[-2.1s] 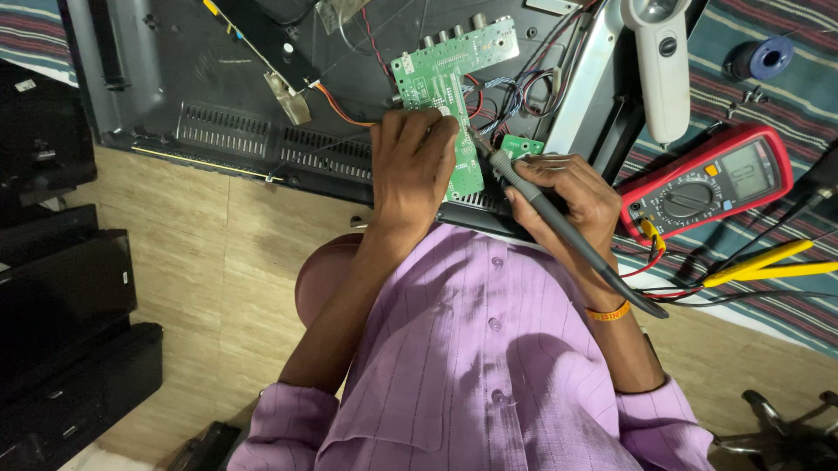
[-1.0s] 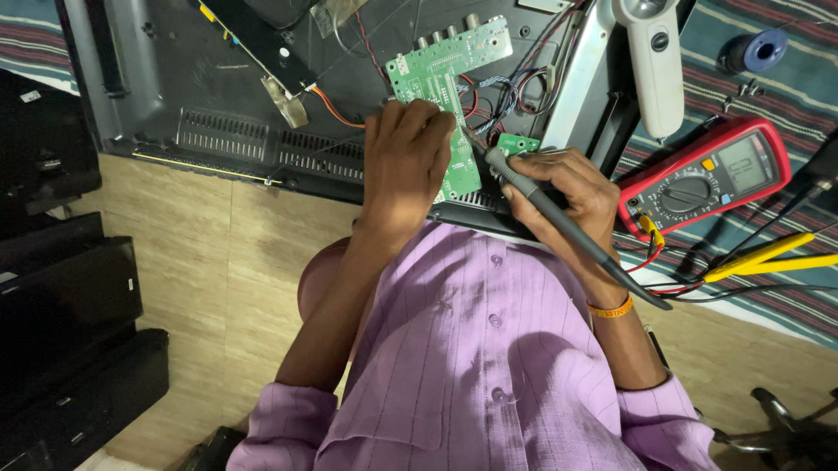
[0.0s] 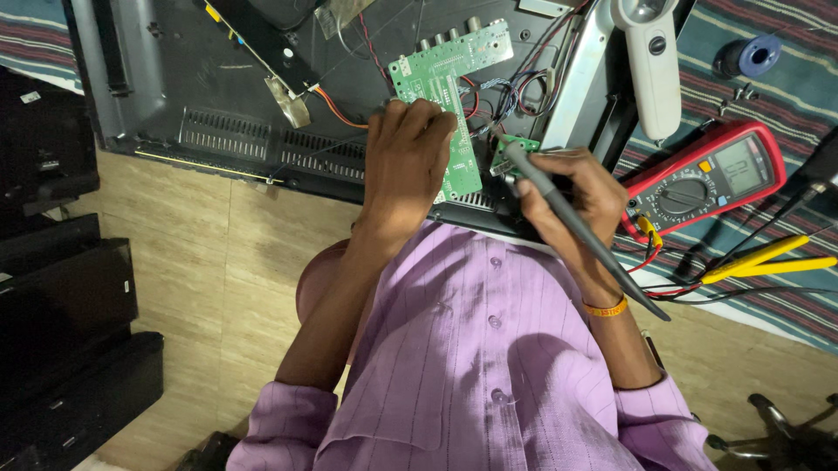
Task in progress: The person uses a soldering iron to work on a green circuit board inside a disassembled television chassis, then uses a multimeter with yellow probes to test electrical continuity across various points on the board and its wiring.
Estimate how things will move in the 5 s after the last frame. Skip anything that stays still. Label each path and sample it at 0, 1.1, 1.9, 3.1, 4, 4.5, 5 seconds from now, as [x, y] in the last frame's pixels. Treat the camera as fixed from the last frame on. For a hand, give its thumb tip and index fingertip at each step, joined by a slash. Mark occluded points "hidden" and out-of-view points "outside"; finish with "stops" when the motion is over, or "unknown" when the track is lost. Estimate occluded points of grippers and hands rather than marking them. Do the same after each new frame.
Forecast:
grey soldering iron: [555, 201] [589, 240] [608, 271] [801, 331] outside hidden hidden
green L-shaped circuit board: [440, 98] [439, 123] [437, 134] [439, 148] [422, 164] stops
left hand: [453, 136]/[455, 123] [451, 158]/[455, 148] [449, 165]/[453, 153] [447, 199]/[440, 164] [423, 269]/[425, 247] [428, 290]/[429, 269] [447, 288]/[453, 267]
right hand: [523, 180]/[535, 161] [568, 222]/[585, 206] [589, 245]/[607, 228] [789, 310]/[807, 298] outside unknown

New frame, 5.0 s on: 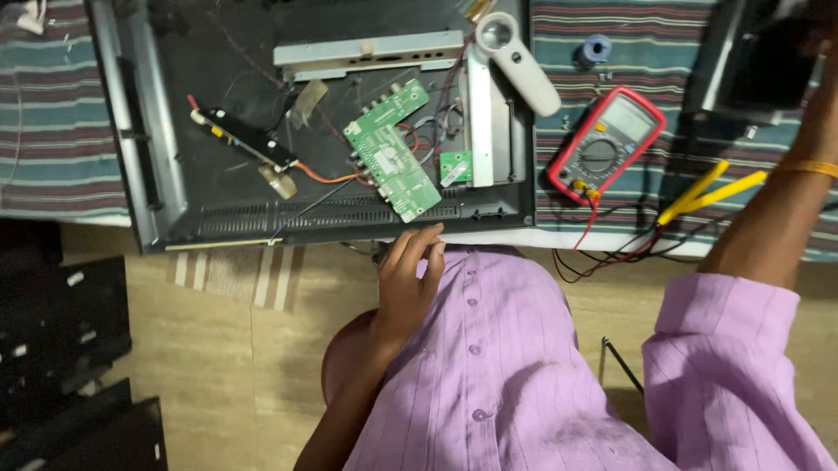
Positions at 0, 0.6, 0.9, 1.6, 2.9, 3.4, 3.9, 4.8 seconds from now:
green L-shaped circuit board: [389, 153] [389, 153] [389, 153] [404, 149] [415, 127] [427, 122] [434, 98] [372, 188]
left hand: [439, 247]/[439, 226] [445, 251]/[441, 238] [411, 227]/[392, 209] [404, 216]/[402, 199] [437, 221]/[427, 204] [349, 222]/[342, 217] [382, 236]/[372, 228] [369, 221]/[371, 196]

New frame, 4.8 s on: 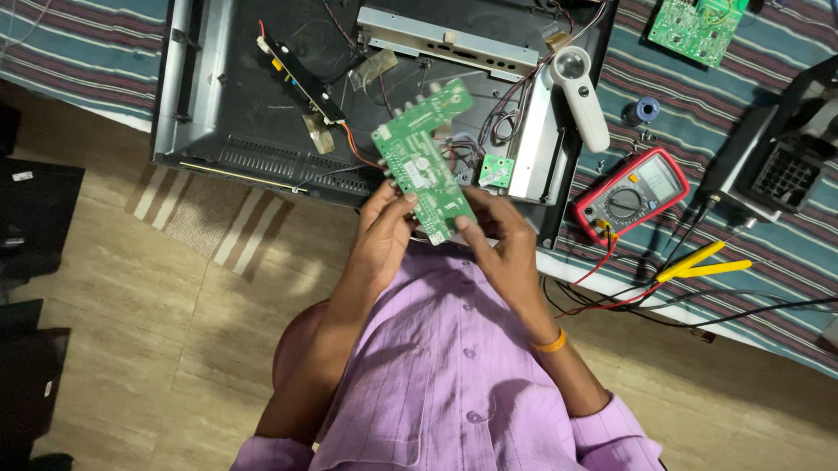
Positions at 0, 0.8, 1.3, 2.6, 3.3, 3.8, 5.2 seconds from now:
green L-shaped circuit board: [422, 164] [387, 177] [387, 173] [419, 129] [437, 120] [462, 121] [453, 121]
cable with white connector: hidden [525, 135] [529, 149] [512, 155] [491, 150] [481, 141] [472, 138]
left hand: [411, 194]/[418, 172] [385, 172]/[417, 164] [374, 162]/[418, 145] [413, 121]/[450, 108] [433, 122]/[447, 103] [455, 122]/[461, 94] [441, 123]/[459, 99]
right hand: [457, 221]/[470, 187] [519, 140]/[527, 122] [540, 130]/[544, 136] [505, 162]/[509, 134] [495, 159]/[506, 129] [487, 144]/[485, 138] [476, 141]/[476, 135]

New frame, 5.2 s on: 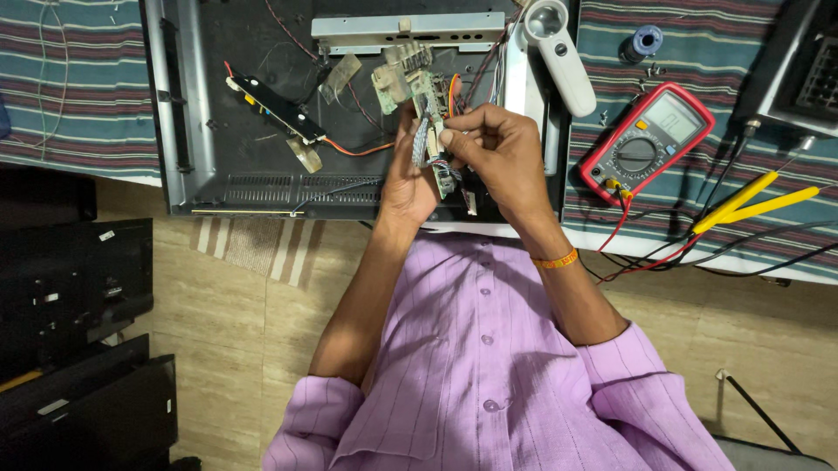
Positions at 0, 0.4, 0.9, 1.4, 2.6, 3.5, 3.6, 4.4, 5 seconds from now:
green L-shaped circuit board: [424, 115] [400, 119] [395, 124] [391, 129] [422, 150] [423, 182] [426, 180] [428, 179] [429, 172]
cable with white connector: [443, 131] [467, 124] [476, 136] [480, 152] [458, 110] [488, 141] [491, 142] [467, 138] [462, 137]
left hand: [409, 122]/[426, 91] [373, 120]/[415, 110] [374, 125]/[425, 105] [369, 134]/[426, 122] [409, 156]/[427, 142] [401, 168]/[448, 181] [403, 167]/[448, 182] [420, 174]/[436, 164] [422, 174]/[438, 170]
right hand: [447, 134]/[447, 126] [475, 122]/[476, 118] [481, 139]/[483, 132] [487, 151]/[487, 147] [474, 112]/[462, 114] [501, 143]/[493, 145] [503, 143]/[496, 145] [480, 148]/[475, 141] [462, 154]/[470, 133]

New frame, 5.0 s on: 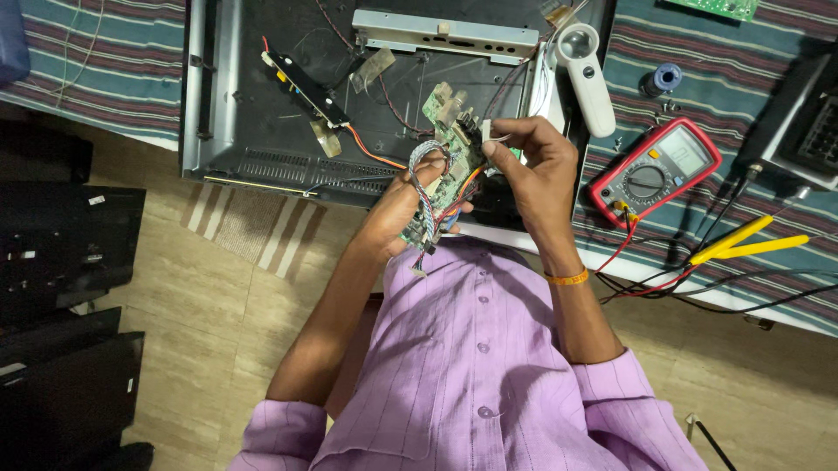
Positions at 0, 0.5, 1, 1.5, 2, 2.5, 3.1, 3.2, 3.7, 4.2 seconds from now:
cable with white connector: [487, 131] [476, 132] [477, 131] [472, 128] [480, 130] [477, 129] [475, 123] [472, 122] [472, 117] [478, 125]
left hand: [441, 164]/[456, 163] [455, 157]/[470, 157] [460, 160]/[472, 155] [457, 161]/[470, 165] [464, 167]/[470, 142] [463, 162]/[468, 138] [469, 158]/[474, 132] [468, 159]/[475, 144] [439, 141]/[459, 136] [448, 148]/[465, 146]
right hand: [485, 147]/[495, 128] [486, 144]/[488, 131] [489, 143]/[489, 132] [486, 142]/[484, 130] [492, 138]/[494, 129] [488, 136]/[492, 128] [483, 137]/[485, 126] [481, 136]/[481, 123] [481, 130]/[496, 83] [476, 125]/[467, 114]

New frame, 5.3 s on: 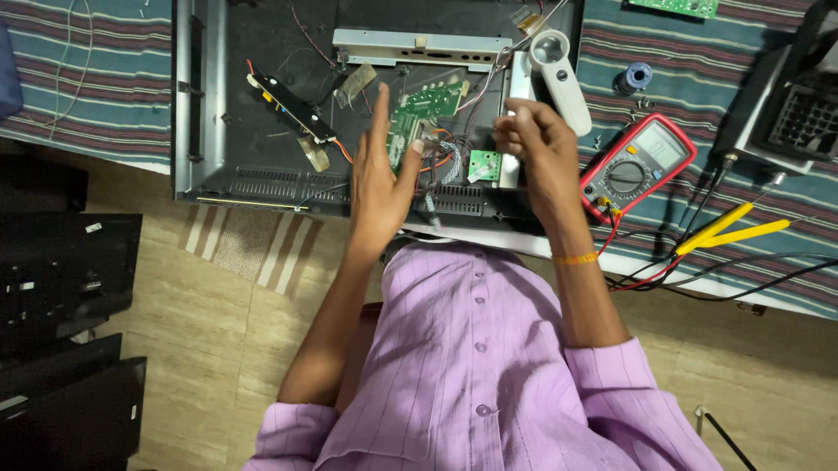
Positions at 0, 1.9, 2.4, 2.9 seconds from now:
left hand: [416, 147]/[378, 93] [413, 196]/[354, 153] [405, 179]/[346, 146] [414, 188]/[353, 156]

